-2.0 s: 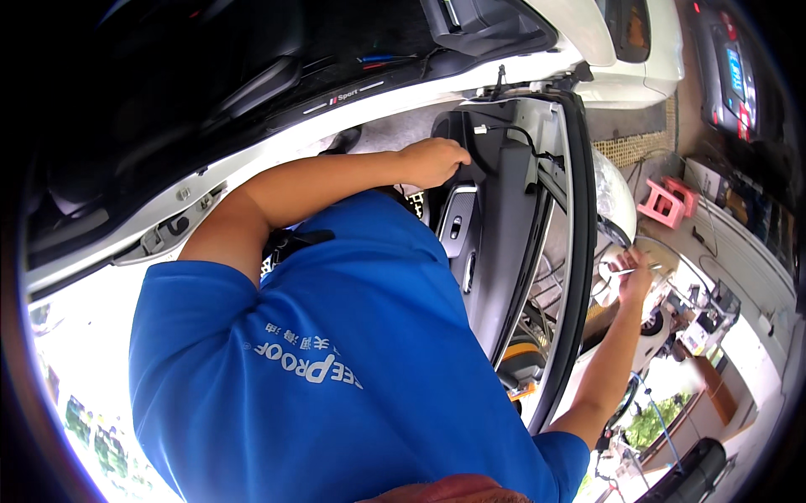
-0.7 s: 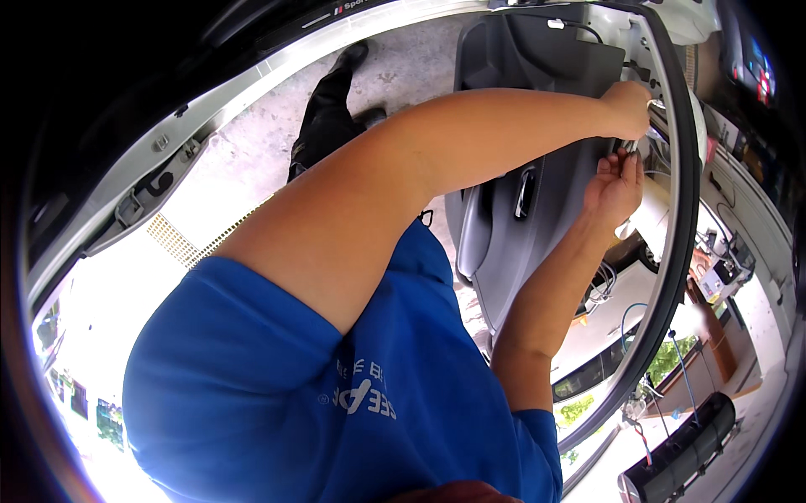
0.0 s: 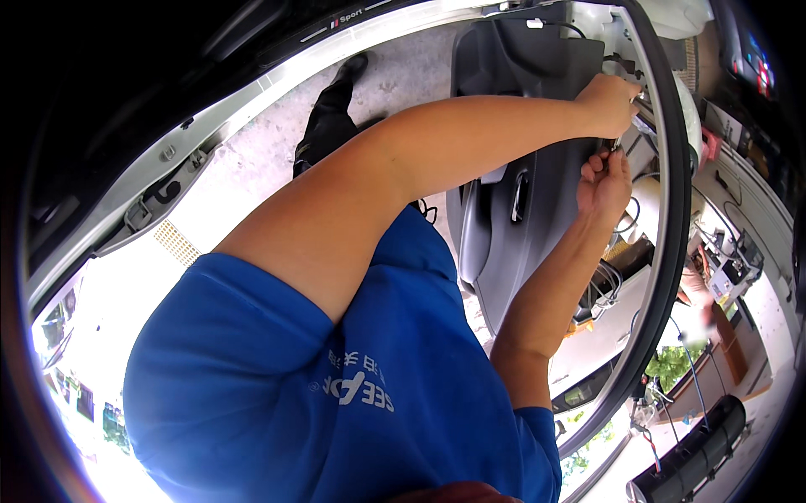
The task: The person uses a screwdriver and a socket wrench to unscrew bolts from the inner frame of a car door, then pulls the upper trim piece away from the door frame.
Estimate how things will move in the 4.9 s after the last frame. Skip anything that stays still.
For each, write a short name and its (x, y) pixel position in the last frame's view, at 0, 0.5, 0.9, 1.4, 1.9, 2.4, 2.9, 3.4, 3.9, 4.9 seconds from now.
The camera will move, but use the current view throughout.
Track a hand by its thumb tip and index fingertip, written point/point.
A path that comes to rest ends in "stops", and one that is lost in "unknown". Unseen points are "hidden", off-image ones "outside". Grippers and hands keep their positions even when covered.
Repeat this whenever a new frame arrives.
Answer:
silver L-shaped socket wrench: (617, 142) (618, 141) (640, 147) (627, 139) (639, 143) (723, 129) hidden (662, 211) (669, 170) (669, 169)
left hand: (636, 113)/(633, 103) (635, 114)/(630, 109) (644, 113)/(638, 118) (639, 105)/(641, 108) (641, 99)/(645, 106) (641, 106)/(645, 107) (637, 100)/(638, 102) (614, 100)/(619, 97) (620, 78)/(614, 67) (634, 86)/(633, 80)
right hand: (619, 152)/(612, 150) (623, 155)/(614, 153) (643, 161)/(645, 149) (628, 164)/(628, 153) (641, 151)/(641, 142) (625, 16)/(631, 31) (768, 107)/(759, 103) (687, 188)/(680, 183) (684, 155)/(676, 148) (683, 154)/(673, 150)

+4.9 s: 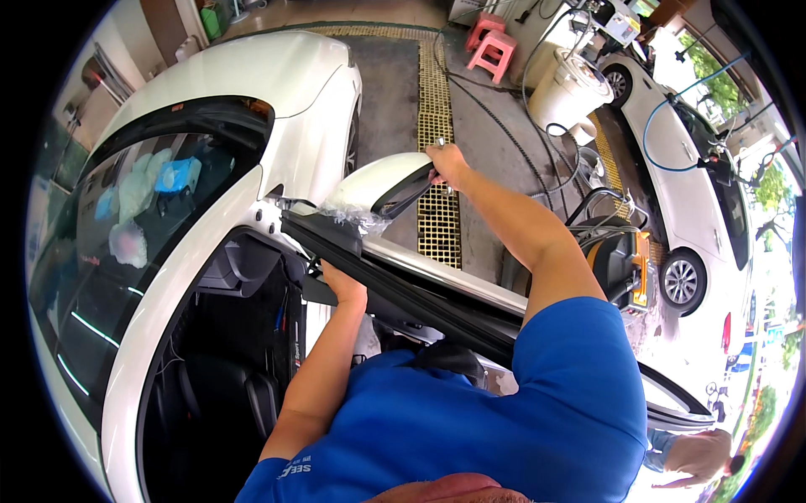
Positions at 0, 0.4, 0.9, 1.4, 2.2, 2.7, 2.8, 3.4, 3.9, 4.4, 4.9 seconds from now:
silver L-shaped socket wrench: (445, 167) (452, 167) (453, 160) (458, 164) (363, 400) (351, 318) (351, 302) (336, 279) (332, 280) (331, 279) (319, 277)
left hand: (339, 245)/(338, 238) (349, 246)/(344, 248) (344, 249)/(348, 248) (357, 246)/(348, 245) (336, 240)/(346, 242) (350, 233)/(357, 233) (347, 244)/(353, 246) (349, 244)/(355, 246) (343, 247)/(351, 245) (341, 250)/(347, 248) (336, 244)/(346, 240)
right hand: (428, 150)/(425, 160) (433, 148)/(430, 158) (434, 146)/(433, 157) (438, 147)/(434, 155) (339, 346)/(356, 360) (349, 296)/(340, 313) (346, 277)/(337, 293) (323, 288)/(308, 301) (311, 295)/(307, 296) (316, 303)/(324, 305) (305, 297)/(304, 298)

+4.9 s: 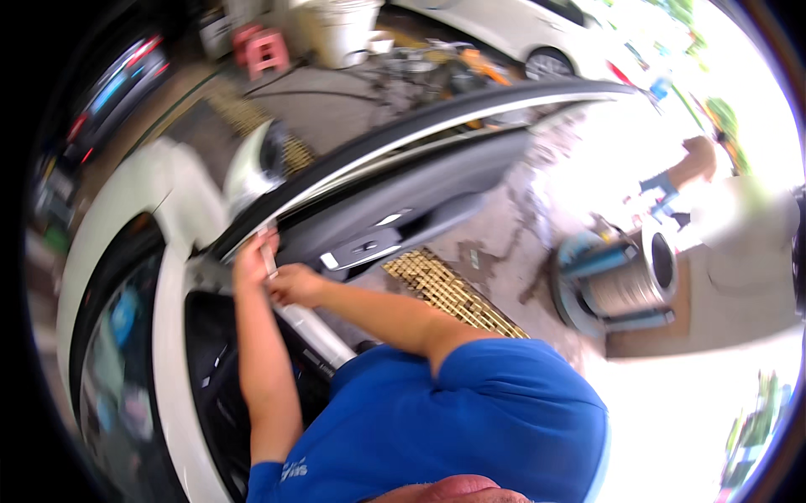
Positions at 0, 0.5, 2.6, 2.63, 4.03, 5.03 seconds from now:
silver L-shaped socket wrench: (270, 263) (271, 257) (277, 262) (278, 261) (289, 250) (308, 266)
left hand: (262, 233)/(266, 226) (256, 230)/(262, 223) (268, 228)/(270, 220) (269, 228)/(271, 220) (271, 218)/(274, 213) (274, 211)/(273, 210)
right hand: (270, 280)/(272, 284) (282, 284)/(285, 276) (277, 279)/(279, 281) (277, 277)/(280, 283) (283, 277)/(293, 275) (313, 288)/(321, 296)

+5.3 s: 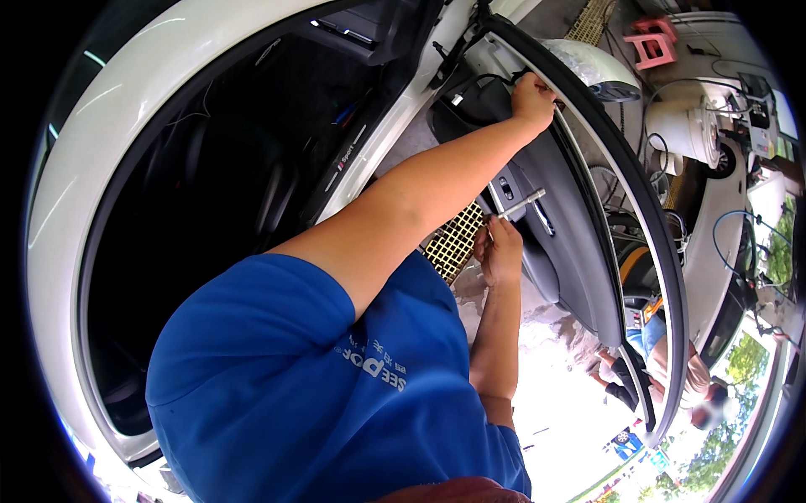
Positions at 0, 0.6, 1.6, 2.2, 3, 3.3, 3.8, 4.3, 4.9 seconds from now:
silver L-shaped socket wrench: (519, 206) (510, 233) (454, 221) (445, 101) (468, 70) (475, 61) (469, 63) stops
left hand: (554, 88)/(551, 88) (552, 87)/(549, 82) (346, 137)/(349, 139) (449, 77)/(453, 81) (496, 53)/(501, 54) (490, 52)/(495, 49) (484, 54)/(493, 52) (480, 48)/(488, 48) (487, 48)/(494, 54)
right hand: (494, 215)/(487, 224) (487, 247)/(482, 257) (443, 241)/(442, 252) (435, 117)/(423, 119) (461, 77)/(451, 74) (454, 73)/(450, 77) (450, 72)/(445, 83) (459, 73)/(445, 68) (440, 73)/(450, 74)

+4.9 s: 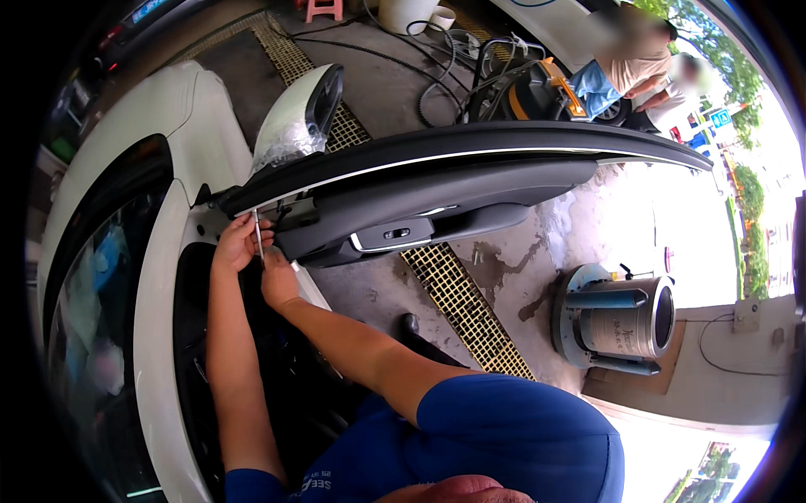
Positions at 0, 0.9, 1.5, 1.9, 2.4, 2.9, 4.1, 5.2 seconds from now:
silver L-shaped socket wrench: (258, 236) (261, 246) (260, 236) (260, 238) (262, 240) (260, 240) (265, 235) (477, 290)
left hand: (252, 217)/(260, 210) (251, 211)/(257, 211) (252, 208)/(258, 209) (254, 209)/(257, 209) (252, 213)/(257, 208) (253, 212)/(257, 208) (255, 206)/(264, 206) (251, 199)/(263, 197)
right hand: (265, 267)/(268, 258) (272, 259)/(265, 267) (270, 269)/(274, 257) (260, 263)/(264, 261) (252, 265)/(260, 259) (265, 264)/(267, 254) (268, 273)/(276, 269) (434, 322)/(441, 330)

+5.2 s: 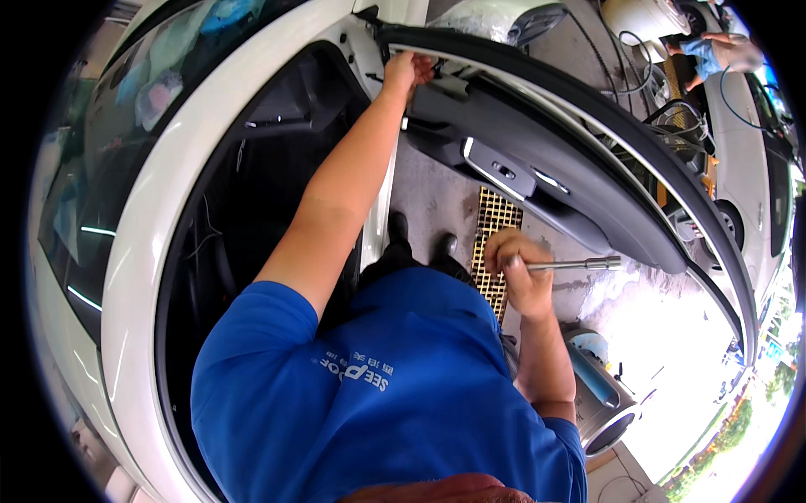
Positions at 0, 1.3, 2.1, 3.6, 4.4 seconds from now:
silver L-shaped socket wrench: (563, 264) hidden (444, 218) outside hidden
left hand: (412, 45)/(424, 52) (424, 46)/(437, 49) (382, 105)/(396, 104) (416, 74)/(414, 68) (465, 65)/(466, 59)
right hand: (511, 258)/(503, 270) (414, 232)/(416, 227) (437, 217)/(439, 214) outside (560, 11)/outside

